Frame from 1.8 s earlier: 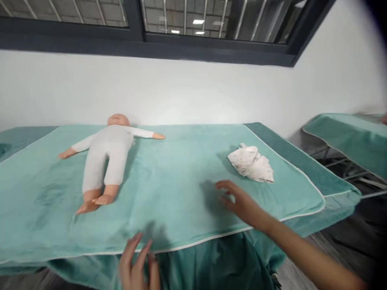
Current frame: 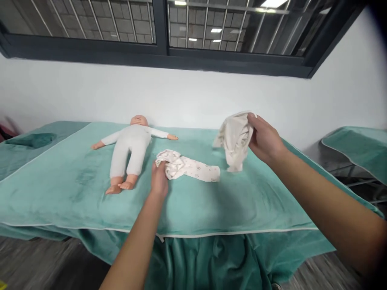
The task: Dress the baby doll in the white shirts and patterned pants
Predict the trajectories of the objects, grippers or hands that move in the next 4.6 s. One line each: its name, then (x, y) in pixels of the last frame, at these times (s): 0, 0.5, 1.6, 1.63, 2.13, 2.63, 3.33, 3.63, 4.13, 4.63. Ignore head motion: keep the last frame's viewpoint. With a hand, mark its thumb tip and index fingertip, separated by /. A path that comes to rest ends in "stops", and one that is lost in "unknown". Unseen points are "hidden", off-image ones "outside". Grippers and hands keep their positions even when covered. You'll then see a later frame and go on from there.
white baby shirt: (183, 167) (175, 173) (183, 188) (183, 187) (174, 183) (181, 145) (190, 151) (194, 153) (194, 152) (192, 163)
patterned baby pants: (235, 139) (209, 173) (258, 180) (266, 182) (272, 180) stops
right hand: (249, 113)/(244, 121) (196, 151)/(193, 151) (248, 174)/(248, 168) (254, 175)/(253, 170) (184, 166)/(187, 152) (210, 129)/(201, 123) (233, 137)/(221, 132) (241, 129)/(232, 129) (246, 143)/(238, 140) (210, 149)/(207, 145)

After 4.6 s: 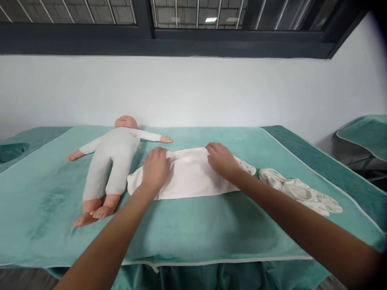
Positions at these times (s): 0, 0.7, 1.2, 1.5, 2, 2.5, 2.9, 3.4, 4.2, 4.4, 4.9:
white baby shirt: (190, 172) (191, 167) (193, 165) (193, 166) (193, 167) (193, 168) (194, 168) (190, 171) stops
left hand: (167, 158)/(166, 154) (182, 151)/(177, 146) (187, 165)/(182, 157) (184, 180)/(181, 187) (183, 180)/(179, 189) (182, 180)/(178, 190) (178, 178)/(177, 185) (173, 176)/(174, 181) (169, 178)/(170, 186) (170, 179)/(171, 186) (140, 177)/(144, 175)
right hand: (212, 154)/(208, 148) (198, 151)/(202, 143) (206, 185)/(201, 174) (222, 188)/(216, 187) (242, 161)/(247, 161) (247, 154)/(248, 147) (224, 158)/(222, 151) (173, 155)/(179, 147) (166, 185)/(164, 167) (181, 169)/(184, 157) (183, 167)/(186, 158)

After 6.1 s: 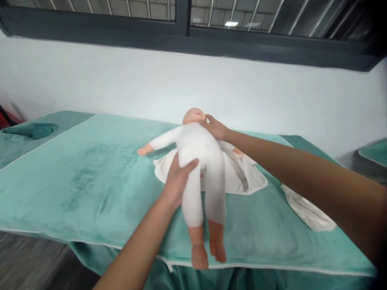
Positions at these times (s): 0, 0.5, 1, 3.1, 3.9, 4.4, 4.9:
baby doll: (200, 148) (223, 161) (220, 162) (226, 153) (215, 159) stops
white baby shirt: (236, 173) (236, 173) (236, 173) (201, 153) (203, 157) (210, 159) (207, 161)
left hand: (198, 158)/(190, 148) (219, 170)/(210, 161) (208, 173)/(201, 165) (198, 149)/(197, 154) (210, 128)/(208, 133) (202, 177)/(201, 181) (193, 170)/(192, 179)
right hand: (197, 120)/(202, 117) (212, 136)/(211, 130) (182, 147)/(184, 143) (202, 149)/(199, 151) (225, 147)/(223, 144) (225, 148)/(223, 145) (236, 147)/(232, 147)

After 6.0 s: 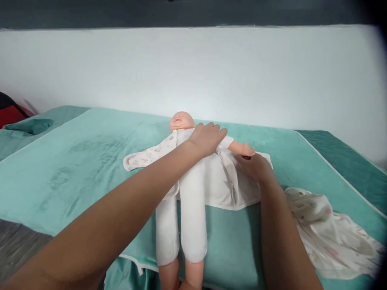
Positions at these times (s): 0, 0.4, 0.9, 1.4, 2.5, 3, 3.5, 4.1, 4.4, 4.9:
baby doll: (186, 165) (182, 156) (187, 163) (187, 163) (187, 163) (189, 161) (192, 142) (190, 146) stops
white baby shirt: (221, 177) (227, 173) (208, 160) (187, 165) (187, 162) (189, 161) (193, 141) (181, 157) stops
patterned baby pants: (330, 235) (330, 235) (330, 235) (330, 235) (330, 235) (330, 235) (330, 235) (330, 235) (316, 221) (291, 250)
left hand: (211, 142)/(219, 139) (209, 147)/(212, 141) (197, 132)/(203, 133) (153, 156)/(159, 143) (142, 167)/(142, 162) (169, 152)/(171, 146) (174, 138)/(171, 133) (166, 177)/(169, 168) (181, 228)/(189, 211) outside/(251, 253)
right hand: (237, 155)/(240, 160) (264, 138)/(250, 147) (211, 168)/(205, 158) (206, 165)/(206, 171) (213, 186)/(212, 184) (210, 160)/(207, 161) (215, 143)/(215, 140) (254, 212)/(253, 200) (326, 246)/(328, 233) unknown

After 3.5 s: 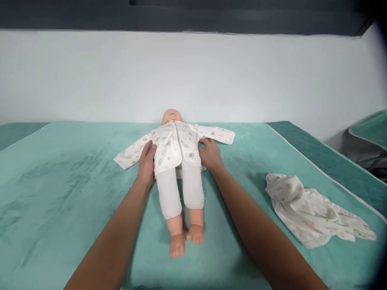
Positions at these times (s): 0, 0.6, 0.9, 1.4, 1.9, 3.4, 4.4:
white baby shirt: (177, 146) (162, 169) stops
patterned baby pants: (311, 213) (311, 213) (297, 201) (288, 250) (171, 276) outside hidden
left hand: (156, 145)/(153, 141) (152, 189)/(154, 179) (176, 244)/(182, 221) unknown
right hand: (200, 145)/(199, 141) (245, 206)/(242, 195) (308, 222)/(307, 210) unknown

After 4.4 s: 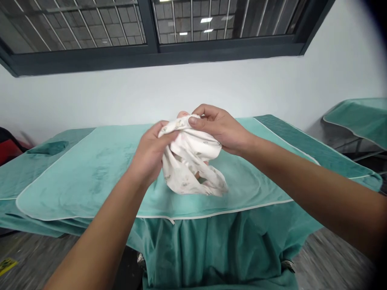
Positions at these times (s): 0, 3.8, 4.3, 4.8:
patterned baby pants: (192, 158) (184, 199) (185, 200) (191, 182)
left hand: (185, 134)/(181, 134) (179, 164)/(184, 166) (180, 166)/(182, 166) (190, 141)/(194, 142)

